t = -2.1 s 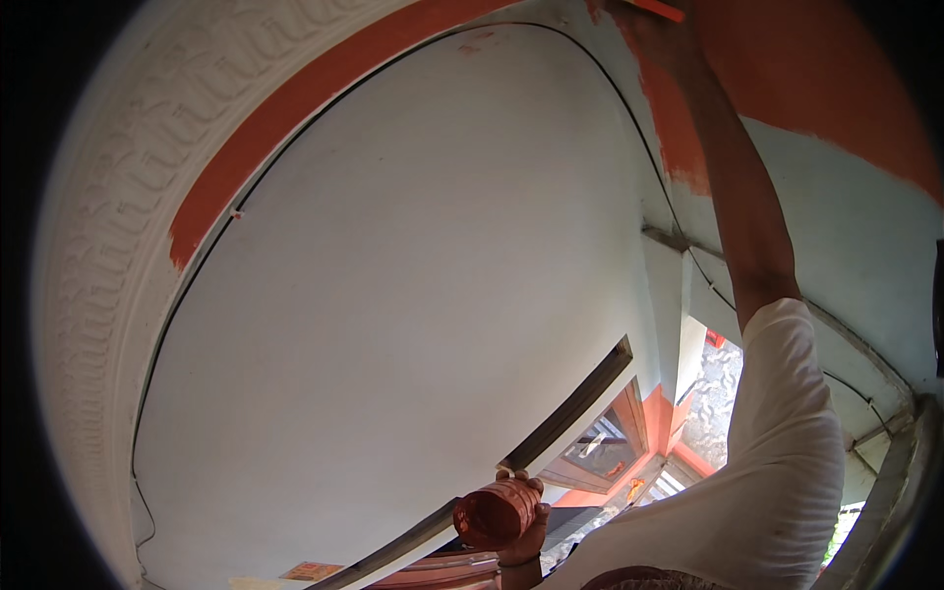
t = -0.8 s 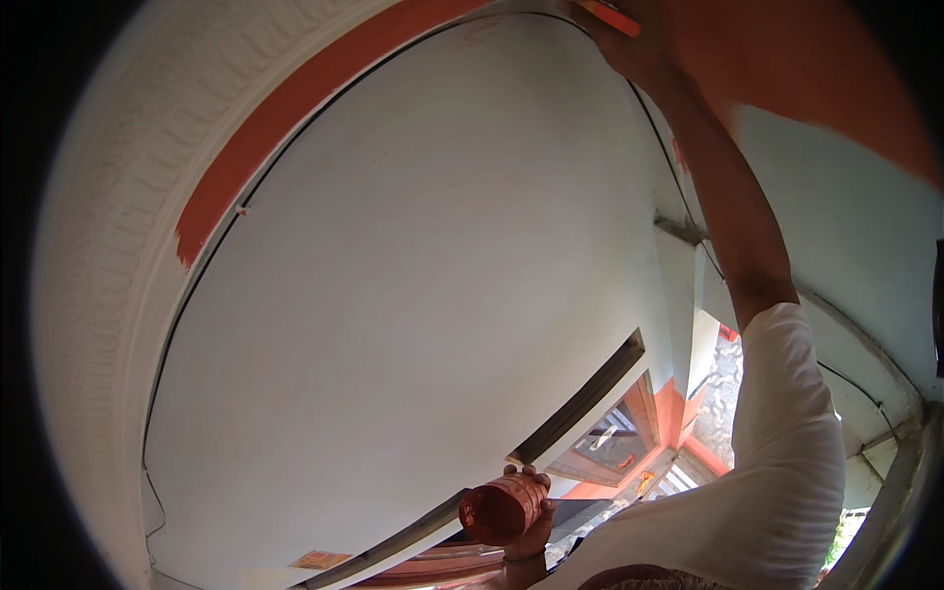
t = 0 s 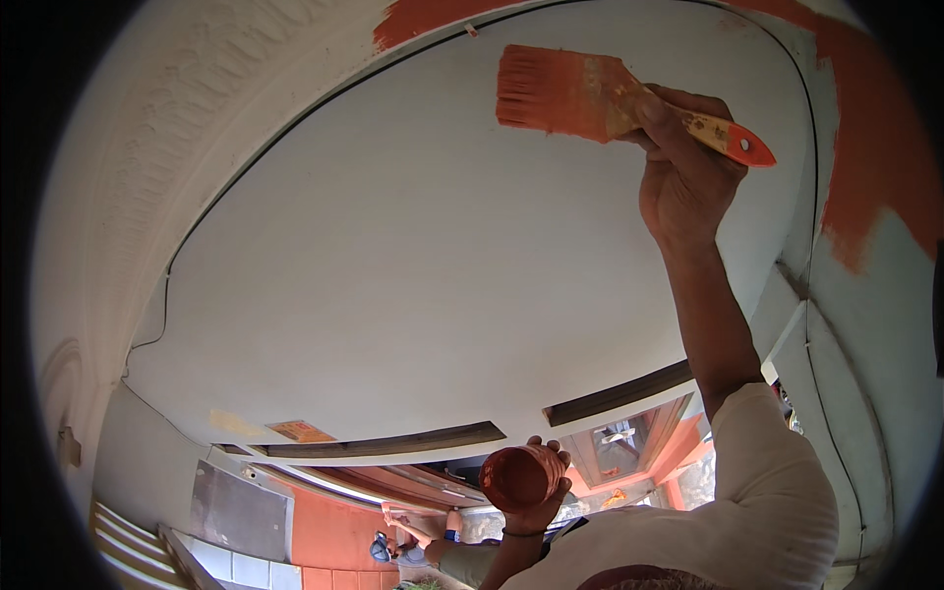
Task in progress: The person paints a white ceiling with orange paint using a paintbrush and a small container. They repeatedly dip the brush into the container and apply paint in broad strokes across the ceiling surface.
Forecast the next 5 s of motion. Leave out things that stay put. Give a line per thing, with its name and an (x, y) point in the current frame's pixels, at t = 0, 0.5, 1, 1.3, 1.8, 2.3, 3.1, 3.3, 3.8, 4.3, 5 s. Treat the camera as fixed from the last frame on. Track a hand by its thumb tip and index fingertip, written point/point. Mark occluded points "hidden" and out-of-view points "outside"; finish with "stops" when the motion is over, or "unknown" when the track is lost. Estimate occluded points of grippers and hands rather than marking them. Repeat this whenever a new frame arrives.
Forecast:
paintbrush with orange-tipped wooden handle: (631, 103) (678, 60) (736, 75) (733, 76) (704, 55) (628, 70) (741, 80) (695, 75) (747, 169) (755, 363) (804, 208)
small round paint container: (522, 476) (492, 492) (499, 490) (500, 487) (501, 487) (501, 483) (499, 476) (500, 475) (521, 478) (529, 481) (542, 477)
left hand: (503, 465)/(534, 440) (477, 478)/(501, 452) (490, 474)/(514, 449) (490, 470)/(518, 444) (494, 472)/(521, 447) (491, 468)/(519, 443) (491, 458)/(521, 437) (493, 458)/(523, 437) (509, 461)/(539, 438) (515, 464)/(546, 442) (541, 465)/(561, 440)
right hand: (657, 109)/(661, 92) (688, 49)/(683, 51) (728, 46)/(723, 47) (725, 57)/(735, 65) (710, 25)/(715, 34) (638, 59)/(641, 69) (746, 59)/(738, 55) (703, 67)/(703, 75) (789, 188)/(773, 177) (779, 378)/(772, 373) (800, 236)/(786, 234)

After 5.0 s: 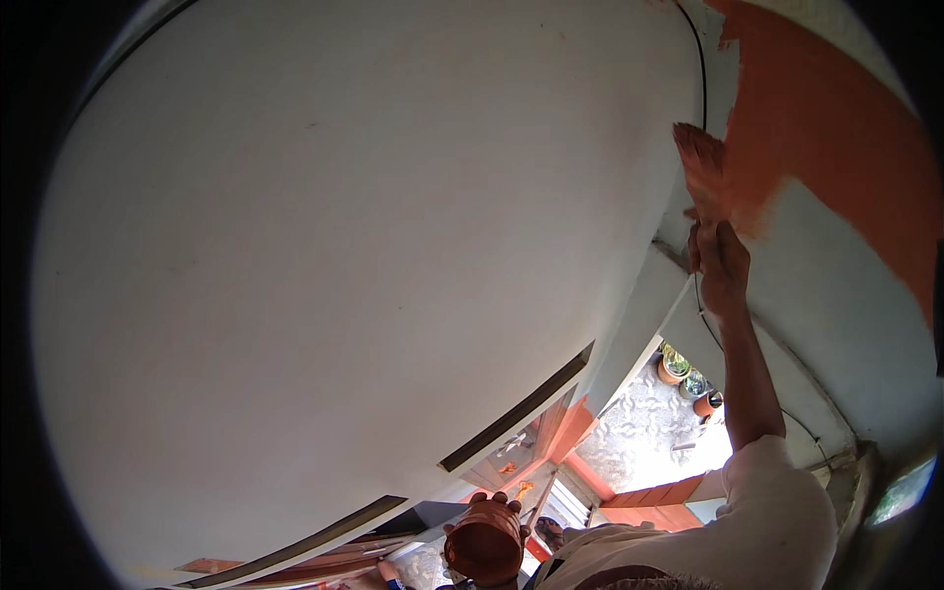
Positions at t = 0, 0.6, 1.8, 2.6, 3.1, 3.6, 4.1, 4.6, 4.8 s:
paintbrush with orange-tipped wooden handle: (708, 192) (736, 49) (697, 69) (695, 52) (727, 73) (713, 48) (705, 47) (654, 29) (603, 46)
small round paint container: (485, 540) (488, 526) (488, 530) (486, 531) (490, 524) (492, 519) (495, 527) (490, 526) (486, 527)
left hand: (479, 531)/(482, 494) (463, 516)/(488, 477) (442, 515)/(481, 479) (437, 514)/(478, 479) (443, 510)/(485, 473) (451, 505)/(492, 472) (455, 515)/(493, 478) (447, 512)/(488, 478) (446, 515)/(486, 481)
right hand: (708, 221)/(685, 220) (722, 67)/(721, 73) (683, 75)/(679, 79) (687, 68)/(696, 63) (724, 79)/(708, 84) (721, 49)/(710, 55) (706, 52)/(691, 55) (646, 36)/(619, 52) (613, 75)/(590, 95)

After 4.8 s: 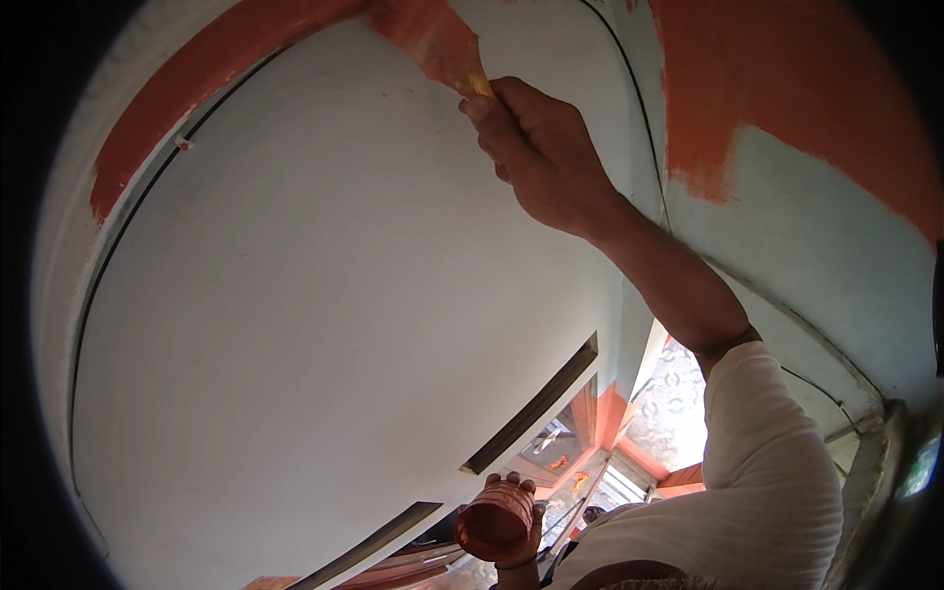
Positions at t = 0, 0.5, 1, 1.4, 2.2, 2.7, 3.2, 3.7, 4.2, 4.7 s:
paintbrush with orange-tipped wooden handle: (465, 74) (577, 37) (517, 89) outside (304, 133) (540, 8) (354, 93) (488, 88) (439, 53) (306, 112)
right hand: (478, 100)/(474, 122) (586, 64)/(588, 73) (555, 110)/(548, 124) outside/(607, 18) (357, 58)/(407, 53) (568, 28)/(573, 22) (405, 88)/(418, 66) (537, 83)/(532, 63) (503, 62)/(499, 42) (359, 93)/(390, 77)

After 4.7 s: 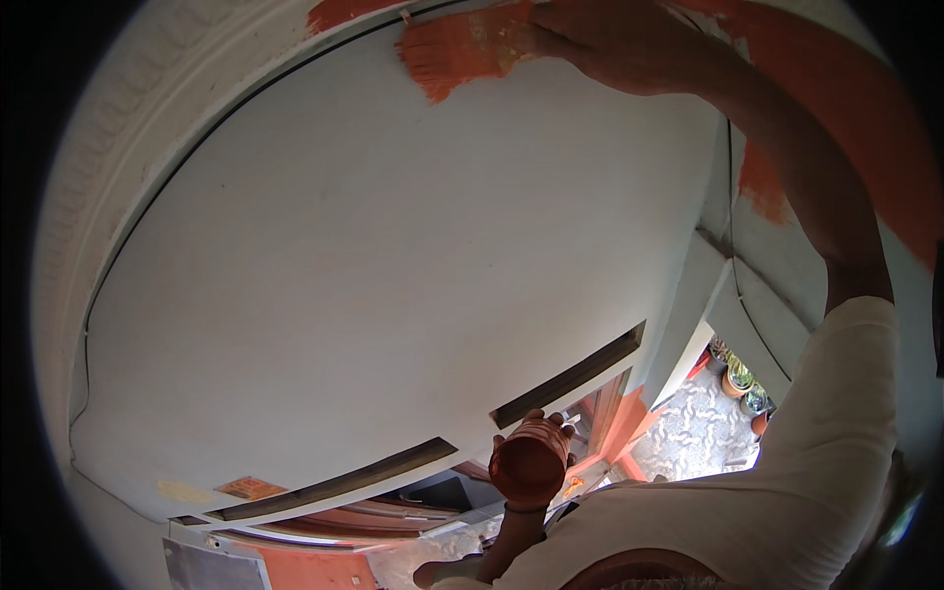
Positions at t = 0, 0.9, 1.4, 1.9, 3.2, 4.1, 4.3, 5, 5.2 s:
paintbrush with orange-tipped wooden handle: (501, 40) (550, 22) (620, 57) (586, 29) (474, 72) (476, 70) (527, 29) (623, 183) (615, 316)
small round paint container: (529, 460) (523, 471) (515, 470) (507, 478) (484, 491) (491, 490) (492, 485) (485, 491) (491, 487)
left hand: (487, 440)/(534, 412) (481, 451)/(525, 423) (474, 450)/(518, 423) (467, 459)/(509, 432) (465, 479)/(487, 446) (469, 478)/(492, 444) (470, 473)/(492, 441) (465, 482)/(485, 450) (473, 474)/(498, 445)
right hand: (551, 42)/(569, 40) (592, 20)/(607, 20) (626, 53)/(612, 74) (593, 44)/(607, 42) (482, 67)/(470, 90) (487, 33)/(458, 52) (554, 5)/(530, 7) (633, 205)/(619, 202) (627, 342)/(621, 322)

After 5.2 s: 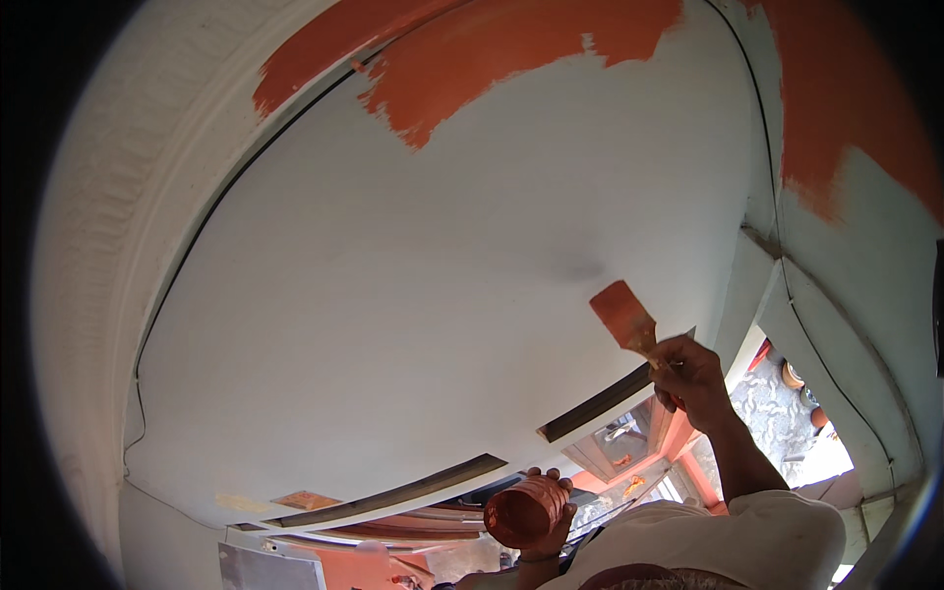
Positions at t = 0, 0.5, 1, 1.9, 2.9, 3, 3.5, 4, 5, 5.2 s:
paintbrush with orange-tipped wooden handle: (645, 342) (685, 383) (715, 395) (669, 413) (655, 407) (665, 398) (689, 386) (698, 384) (784, 24) (773, 18)
small round paint container: (525, 510) (558, 491) (576, 490) (610, 434) (613, 433) (613, 433) (622, 423) (634, 420) (625, 468) (622, 462)
left hand: (508, 498)/(533, 469) (544, 476)/(574, 451) (547, 471)/(587, 452) (562, 425)/(591, 406) (560, 423)/(592, 404) (561, 423)/(592, 404) (577, 414)/(605, 399) (585, 409)/(620, 393) (591, 441)/(629, 428) (587, 437)/(627, 425)
right hand: (657, 370)/(651, 347) (689, 404)/(686, 379) (744, 377)/(726, 388) (679, 424)/(685, 398) (654, 411)/(656, 392) (670, 396)/(678, 374) (706, 362)/(701, 359) (732, 358)/(708, 372) (786, 25)/(779, 10) (773, 19)/(769, 3)

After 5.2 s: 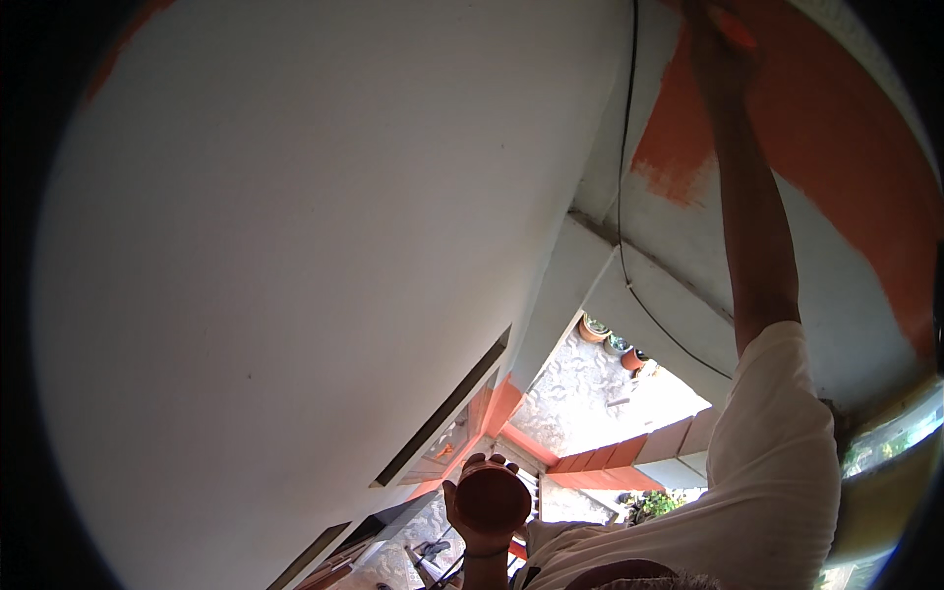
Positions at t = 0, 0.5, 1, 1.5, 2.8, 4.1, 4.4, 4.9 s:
paintbrush with orange-tipped wooden handle: (712, 12) (686, 10) outside (706, 11) (704, 62) (659, 32) (712, 0) (673, 15)
small round paint container: (491, 497) (479, 493) (477, 490) (476, 493) (480, 489) (460, 509) (467, 508) (470, 505)
left hand: (438, 483)/(478, 456) (428, 481)/(463, 453) (426, 475)/(465, 449) (425, 478)/(460, 452) (428, 478)/(463, 452) (425, 506)/(459, 475) (432, 502)/(461, 469) (427, 502)/(460, 466)
right hand: (711, 13)/outside outside outside (709, 24)/outside (701, 54)/(691, 29) (651, 40)/(652, 25) outside (656, 31)/(649, 21)

